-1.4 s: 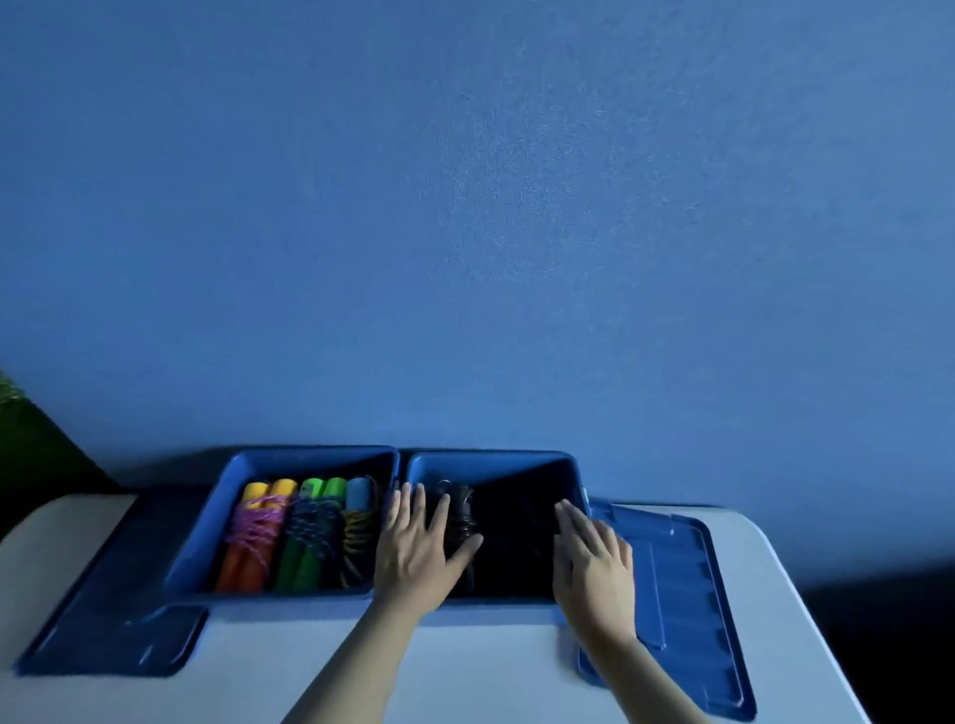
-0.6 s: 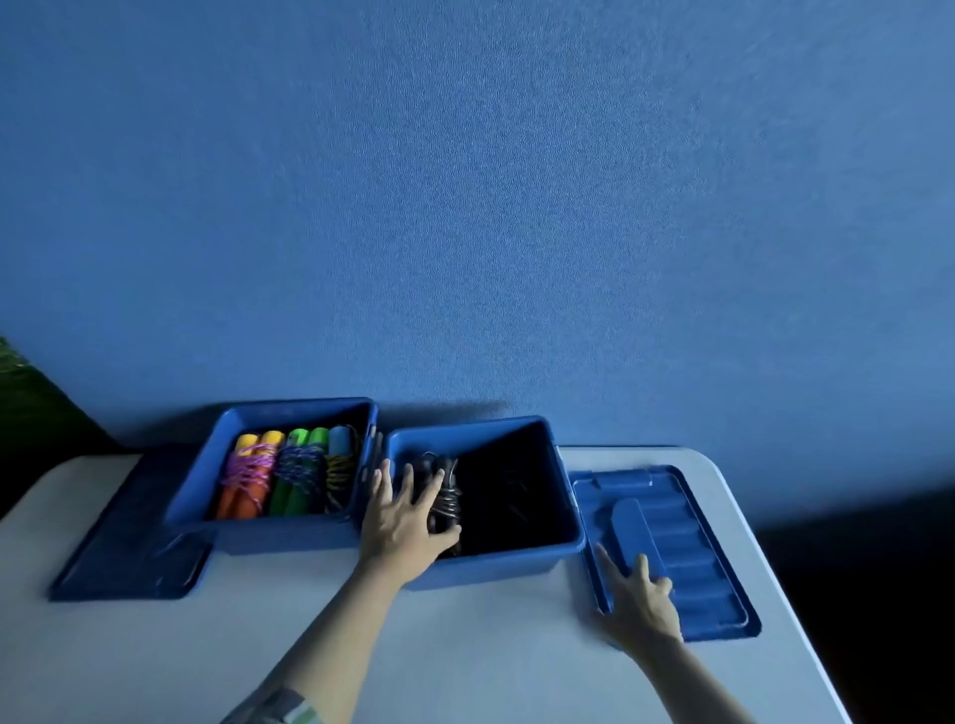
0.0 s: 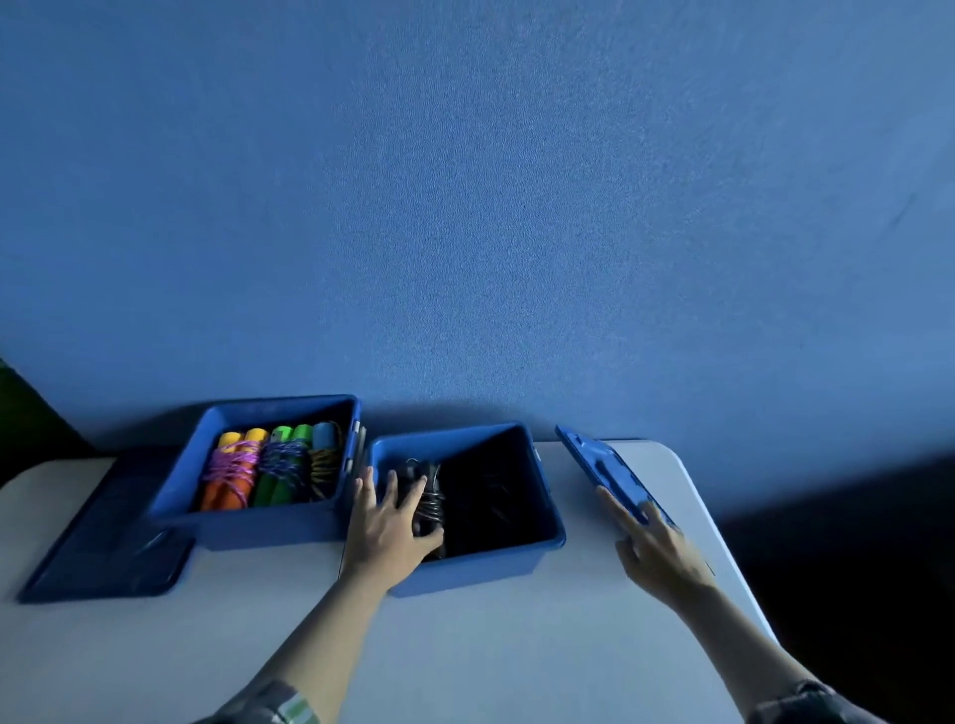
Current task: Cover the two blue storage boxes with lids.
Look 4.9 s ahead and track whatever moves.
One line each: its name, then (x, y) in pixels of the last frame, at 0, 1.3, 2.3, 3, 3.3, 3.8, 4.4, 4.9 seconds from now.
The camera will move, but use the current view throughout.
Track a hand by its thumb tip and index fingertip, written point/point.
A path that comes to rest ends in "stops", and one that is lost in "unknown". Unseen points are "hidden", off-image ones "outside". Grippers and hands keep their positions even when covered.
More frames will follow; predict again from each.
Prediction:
blue storage box with black jump ropes: (460, 508) (462, 542) (432, 536) (456, 532) (474, 541) (472, 541) (477, 541) (473, 531)
blue ribbed lid with handle: (619, 485) (520, 417) (475, 510) (454, 488) (469, 501) stops
left hand: (443, 525)/(419, 476) (401, 509)/(382, 487) (385, 486)/(365, 459) (374, 514)/(359, 486) (387, 532)/(372, 506) (389, 537)/(382, 533) (402, 515)/(383, 511) (464, 531)/(446, 479)
right hand: (624, 542)/(603, 483) (572, 452)/(604, 396) (517, 518)/(510, 455) (435, 509)/(479, 460) (461, 522)/(485, 475) (425, 537)/(414, 495) (443, 515)/(434, 486) (512, 495)/(544, 504)

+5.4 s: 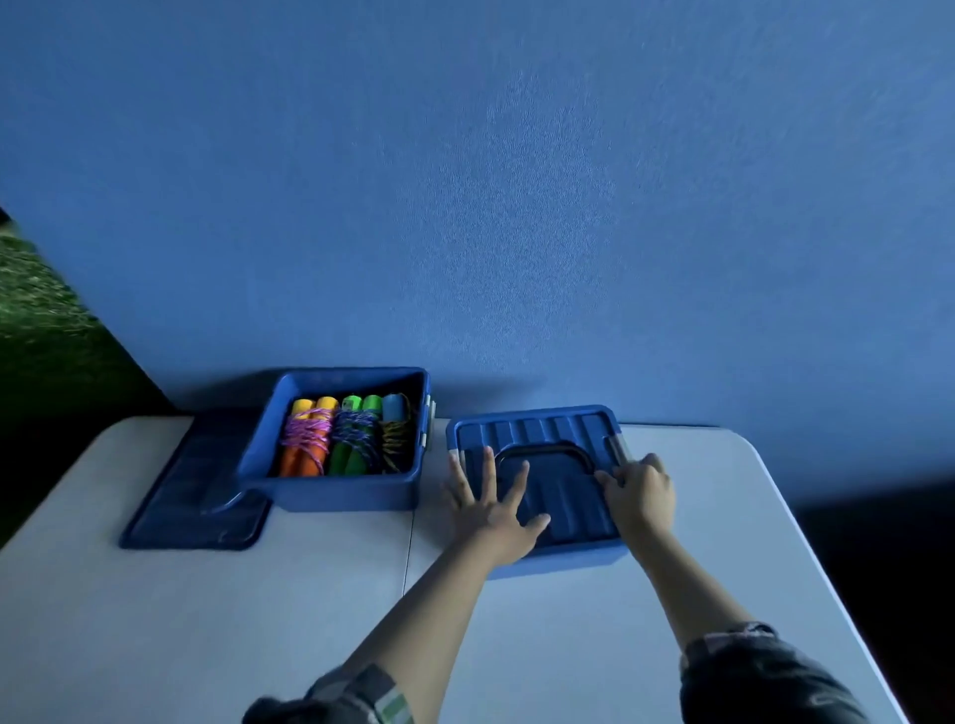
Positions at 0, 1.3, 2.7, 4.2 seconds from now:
blue storage box with black jump ropes: (543, 518) (537, 479) stops
blue ribbed lid with handle: (543, 481) (533, 442) stops
blue ribbed lid with handle: (198, 482) (198, 482) (140, 445) (315, 460)
left hand: (546, 513)/(523, 461) (227, 503)/(214, 480) (141, 474)/(156, 463) (236, 444)/(234, 422)
right hand: (605, 476)/(619, 491) (362, 459)/(405, 431) (355, 478)/(404, 446) (340, 491)/(374, 453)

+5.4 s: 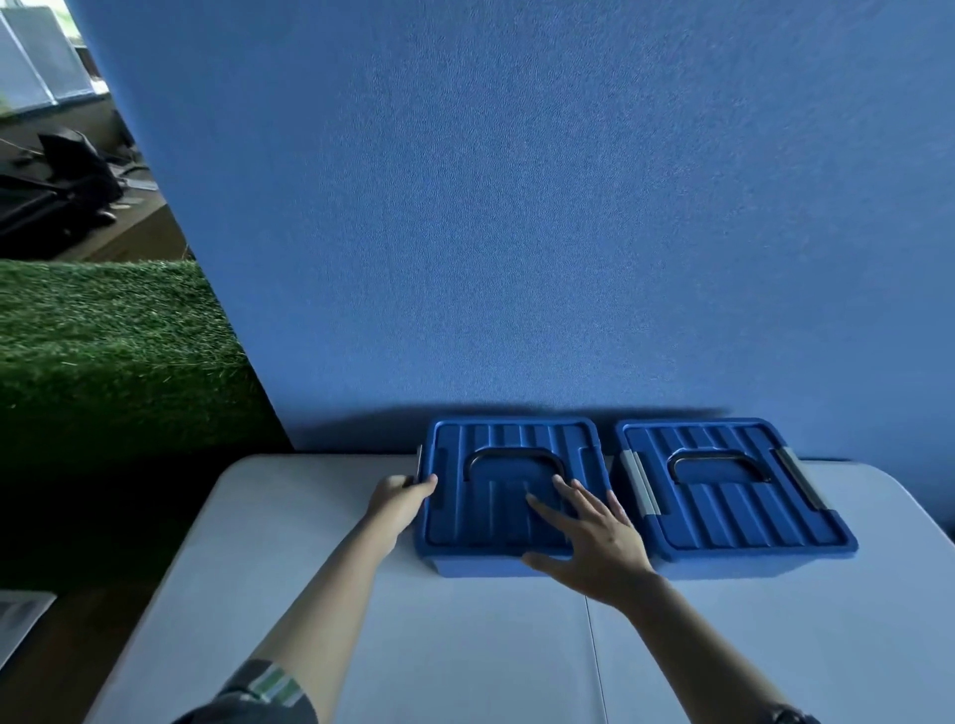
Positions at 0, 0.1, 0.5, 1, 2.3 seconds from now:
left hand: (435, 478)/(428, 496) (431, 476)/(428, 492) (426, 479)/(421, 483) (437, 475)/(422, 477) (547, 540)/(498, 470)
right hand: (526, 555)/(529, 488) (525, 552)/(528, 486) (519, 554)/(522, 489) (520, 548)/(522, 488) (664, 506)/(673, 475)

